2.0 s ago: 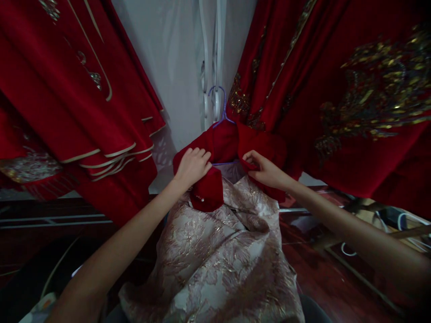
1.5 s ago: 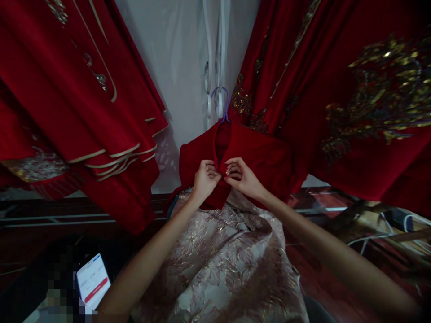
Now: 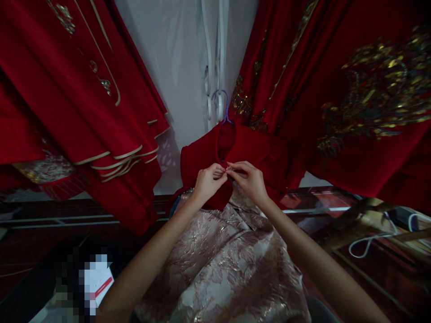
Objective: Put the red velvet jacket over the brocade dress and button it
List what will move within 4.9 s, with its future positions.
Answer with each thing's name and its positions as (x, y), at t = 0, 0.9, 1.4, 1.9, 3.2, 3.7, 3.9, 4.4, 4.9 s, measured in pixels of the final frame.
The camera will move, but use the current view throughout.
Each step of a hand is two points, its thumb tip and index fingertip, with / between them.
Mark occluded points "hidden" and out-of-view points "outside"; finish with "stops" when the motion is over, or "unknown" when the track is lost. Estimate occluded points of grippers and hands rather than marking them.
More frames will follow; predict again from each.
red velvet jacket: (234, 157) (234, 159) (234, 166) (236, 173) (235, 167) stops
left hand: (226, 176)/(226, 173) (241, 184)/(239, 177) (254, 200)/(254, 195) (242, 213)/(243, 216) (228, 187)/(229, 183) (224, 192)/(224, 194) (215, 188)/(211, 184) (212, 183)/(208, 179) (208, 182)/(206, 178)
right hand: (230, 172)/(228, 165) (243, 168)/(241, 169) (243, 153)/(243, 143) (245, 159)/(242, 148) (237, 187)/(238, 187) (225, 199)/(228, 192) (227, 195)/(231, 189) (216, 178)/(216, 178) (213, 178)/(214, 177)

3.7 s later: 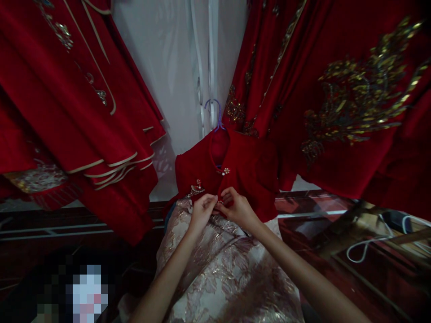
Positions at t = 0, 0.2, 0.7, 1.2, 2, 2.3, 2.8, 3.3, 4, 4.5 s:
left hand: (218, 198)/(218, 200) (209, 193)/(205, 190) (206, 189)/(202, 184) (202, 187)/(201, 183) (199, 211)/(202, 201) (197, 202)/(197, 197) (209, 204)/(207, 202) (208, 206)/(206, 205) (212, 208)/(212, 207) (211, 209)/(213, 206)
right hand: (218, 204)/(221, 197) (220, 201)/(225, 194) (210, 184)/(210, 183) (207, 184)/(207, 183) (229, 212)/(227, 202) (228, 209)/(230, 202) (218, 208)/(221, 199) (215, 204)/(213, 200) (217, 204)/(214, 200) (222, 199)/(219, 194)

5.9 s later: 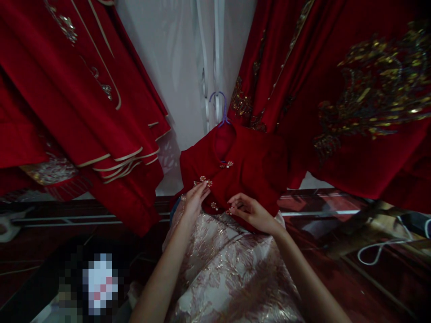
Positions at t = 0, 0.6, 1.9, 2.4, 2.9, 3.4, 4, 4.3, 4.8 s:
red velvet jacket: (233, 170) (234, 171) (232, 145) (186, 184) stops
pink-gold brocade dress: (227, 265) (227, 265) (227, 265) (229, 245) (227, 245) (226, 260) (227, 253) stops
left hand: (206, 184)/(207, 182) (226, 172)/(226, 165) (208, 151)/(204, 159) (194, 161)/(196, 160) (183, 166)/(184, 166) (211, 171)/(212, 173) (222, 178)/(225, 179) (224, 178)/(226, 179) (225, 174)/(227, 178)
right hand: (232, 209)/(230, 204) (238, 219)/(235, 216) (255, 138)/(266, 142) (274, 133)/(270, 139) (293, 140)/(290, 140) (276, 160)/(274, 161) (297, 147)/(294, 147) (291, 145)/(288, 145) (266, 137)/(264, 138)

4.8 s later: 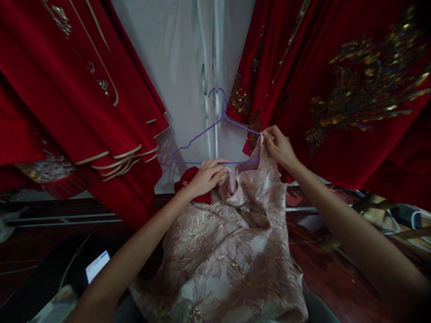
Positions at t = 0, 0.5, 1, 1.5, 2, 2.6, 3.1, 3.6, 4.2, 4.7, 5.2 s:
red velvet jacket: (187, 180) (187, 180) (187, 180) (187, 180) (193, 186) (193, 166) (201, 174) (205, 166) (197, 161) (215, 151) (226, 149)
pink-gold brocade dress: (229, 244) (227, 237) (228, 237) (229, 235) (230, 236) (232, 239) (230, 243) (225, 244) stops
left hand: (225, 171)/(227, 174) (175, 171)/(175, 173) (179, 159)/(179, 160) (182, 151)/(188, 158) (182, 167)/(183, 172) (204, 126)/(205, 129) (202, 134)/(200, 138) (207, 136)/(204, 143) (196, 135)/(198, 143) (199, 142)/(201, 148) (204, 146)/(205, 150)
right hand: (266, 133)/(263, 134) (269, 130)/(267, 133) (270, 130)/(268, 132) (271, 129)/(268, 133) (271, 130)/(268, 132) (271, 130)/(272, 134) (270, 132)/(270, 135) (245, 138)/(252, 145) (227, 148)/(227, 157) (252, 131)/(250, 124) (309, 136)/(307, 127)

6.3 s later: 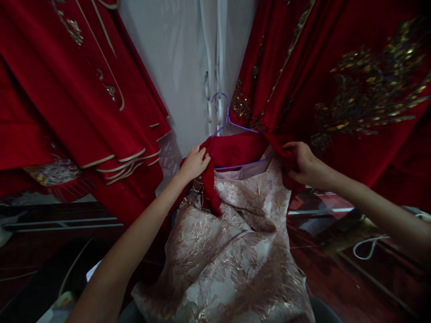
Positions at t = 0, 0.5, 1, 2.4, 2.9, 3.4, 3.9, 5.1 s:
red velvet jacket: (232, 151) (232, 152) (232, 149) (236, 158) (236, 157) (237, 157) (237, 156) (238, 169)
left hand: (209, 155)/(208, 157) (211, 157)/(209, 158) (208, 157)/(204, 155) (229, 173)/(224, 169) (231, 176)/(231, 173) (235, 175)/(234, 174) (236, 172)/(238, 172) (234, 176)/(236, 178)
right hand: (289, 168)/(284, 148) (270, 141)/(272, 157) (263, 160)/(266, 143) (240, 173)/(238, 164) (238, 170)/(237, 167) (239, 172)/(237, 166) (239, 175)/(236, 161) (261, 156)/(256, 150)

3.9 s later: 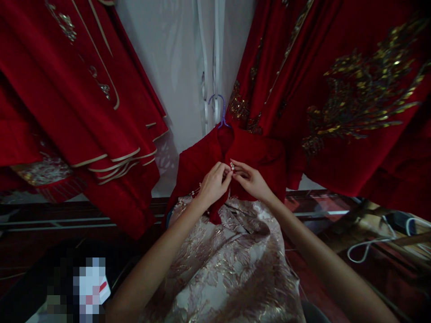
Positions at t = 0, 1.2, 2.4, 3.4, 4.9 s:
red velvet jacket: (232, 158) (232, 171) (230, 170) (230, 169) (231, 173)
left hand: (231, 174)/(233, 174) (228, 178)/(230, 180) (206, 186)/(200, 182) (207, 185)/(207, 182) (212, 212)/(211, 206)
right hand: (234, 177)/(231, 163) (256, 158)/(252, 152) (220, 189)/(218, 181) (216, 183)/(215, 180) (220, 209)/(221, 207)

